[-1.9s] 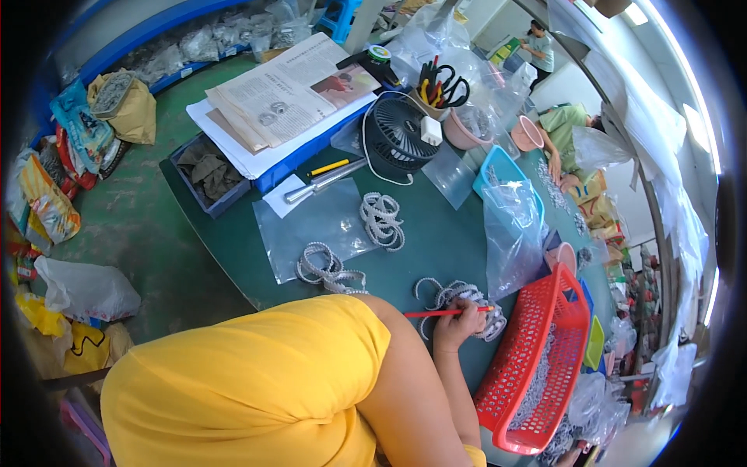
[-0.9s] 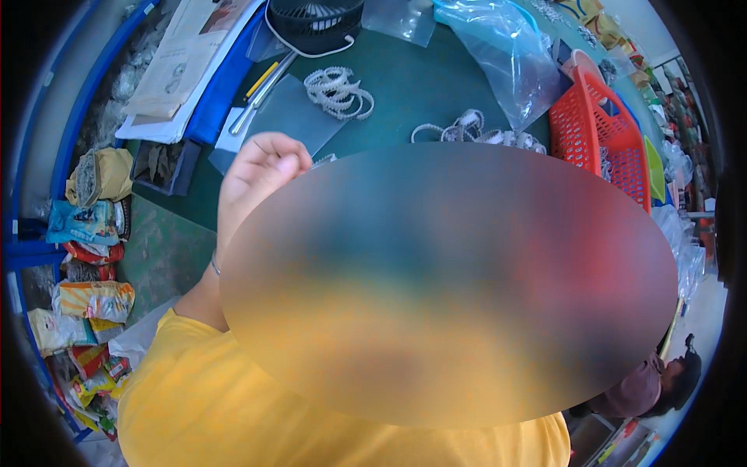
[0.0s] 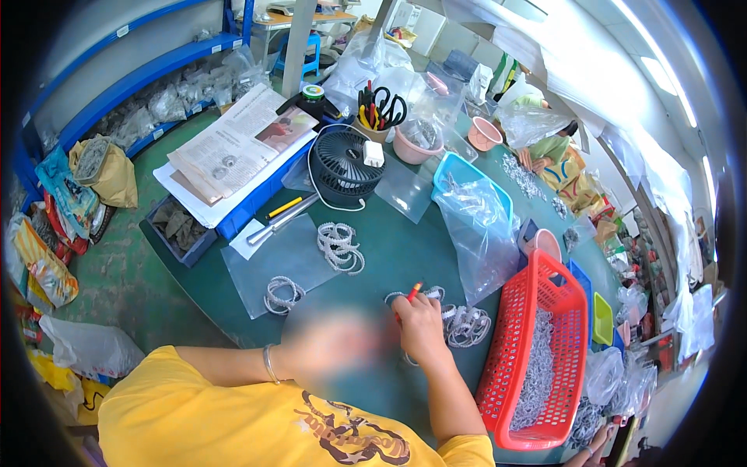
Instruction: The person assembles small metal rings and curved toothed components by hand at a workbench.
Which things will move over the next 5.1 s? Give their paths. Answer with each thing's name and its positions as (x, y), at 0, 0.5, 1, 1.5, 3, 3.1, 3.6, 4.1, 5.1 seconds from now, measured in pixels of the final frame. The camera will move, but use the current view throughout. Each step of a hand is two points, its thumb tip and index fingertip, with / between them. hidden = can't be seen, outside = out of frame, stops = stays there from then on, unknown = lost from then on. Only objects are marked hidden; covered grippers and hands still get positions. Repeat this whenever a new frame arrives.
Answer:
red pencil: (397, 313) (405, 295) (411, 305) (438, 355) (438, 340) (435, 342) (446, 334) (435, 327) (419, 324)
left hand: (363, 355)/(370, 338) (365, 354)/(372, 341) (363, 353)/(369, 339) (368, 357)/(373, 344) (367, 362)/(370, 355) (367, 363)/(370, 356) (359, 379)/(368, 362) outside outside
right hand: (396, 319)/(402, 315) (393, 297)/(404, 288) (413, 294)/(416, 290) (432, 338)/(442, 335) (441, 339)/(447, 330) (441, 340)/(443, 331) (441, 336)/(449, 332) (436, 315)/(441, 313) (433, 316)/(436, 314)

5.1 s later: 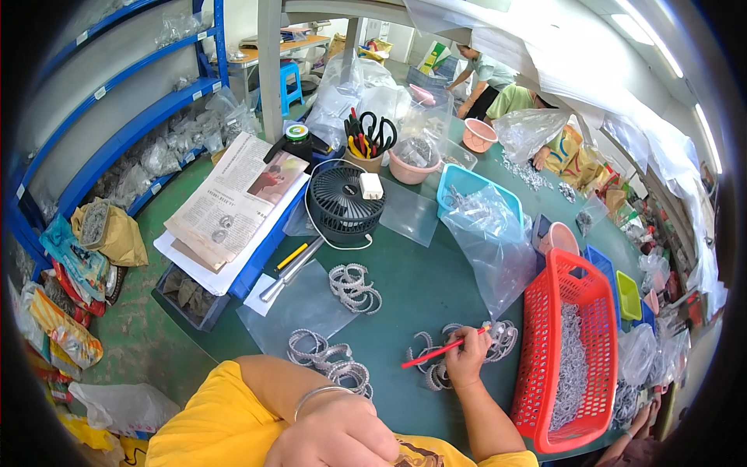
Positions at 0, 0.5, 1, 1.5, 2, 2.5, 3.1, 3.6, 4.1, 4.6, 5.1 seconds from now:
red pencil: (445, 348) (447, 348) (445, 349) (446, 349) (447, 346) (442, 389) (476, 404) (438, 370) (461, 404) (461, 368) (415, 397)
curved toothed metal ring: (439, 376) (439, 376) (439, 376) (439, 376) (439, 376) (439, 376) (437, 401) (421, 394) (439, 381) (434, 383) hidden
right hand: (457, 337)/(460, 336) (457, 337)/(460, 338) (456, 337)/(458, 337) (459, 339)/(461, 338) (454, 335)/(458, 334) (442, 379)/(456, 377) (458, 391)/(464, 392) (432, 364)/(453, 363) (450, 393)/(463, 388) (461, 361)/(473, 361) (401, 378)/(421, 377)

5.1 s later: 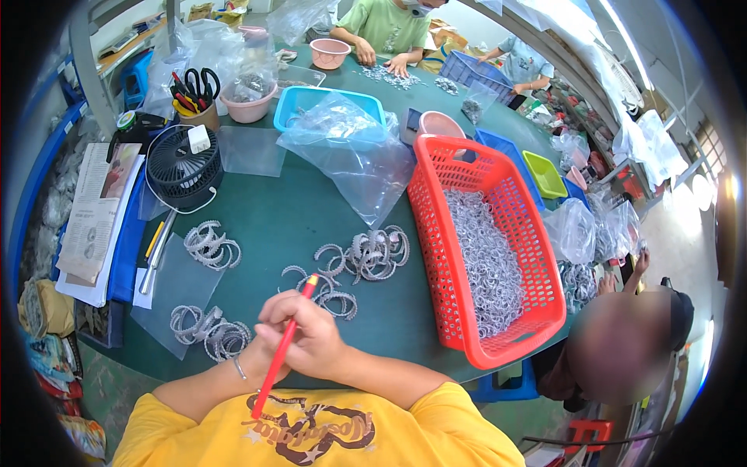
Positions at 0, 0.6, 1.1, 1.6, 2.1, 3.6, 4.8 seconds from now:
red pencil: (284, 346) (284, 317) (280, 345) (290, 357) (291, 363) (299, 367) (440, 310)
left hand: (305, 336)/(314, 323) (298, 344)/(309, 316) (267, 309)/(282, 292) (294, 325)/(306, 314) (305, 345)/(307, 316) (311, 359)/(303, 320) (285, 336)/(283, 310)
right hand: (261, 328)/(277, 321) (266, 293)/(280, 296) (261, 338)/(268, 331) (274, 348)/(280, 338) (279, 357)/(281, 344) (286, 367)/(292, 356) (416, 262)/(412, 273)

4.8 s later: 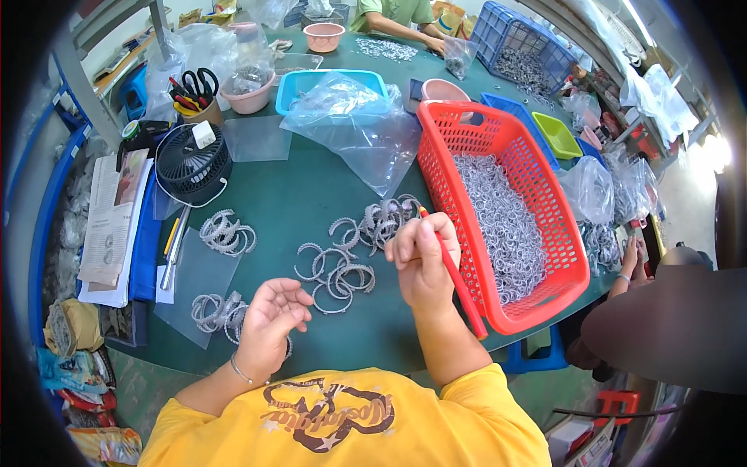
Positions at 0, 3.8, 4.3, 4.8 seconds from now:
red pencil: (453, 272) hidden hidden (488, 178)

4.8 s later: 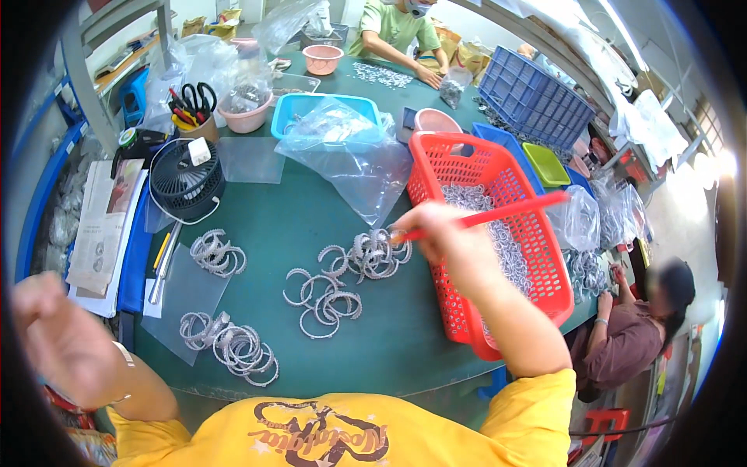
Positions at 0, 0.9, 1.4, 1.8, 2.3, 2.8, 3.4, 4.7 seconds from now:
red pencil: (481, 217) (387, 323) (389, 331) (391, 331) (391, 330) (388, 323) (388, 318) (376, 305)
right hand: (424, 216)/(407, 233) (377, 325)/(380, 317) (380, 334)/(382, 324) (380, 334)/(382, 326) (379, 334)/(381, 324) (373, 340)/(374, 331) (378, 334)/(379, 328) (372, 328)/(370, 320)

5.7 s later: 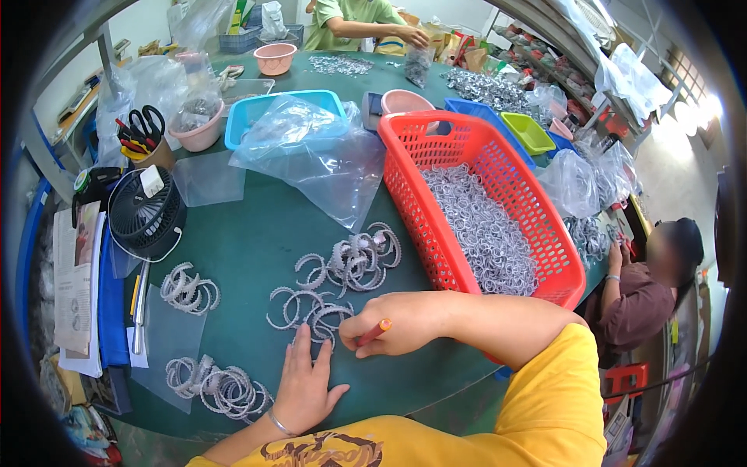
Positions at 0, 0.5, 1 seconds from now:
red pencil: (371, 334) (354, 261) (434, 159)
right hand: (362, 357)/(359, 348) (329, 326)/(334, 329) (417, 162)/(422, 187)

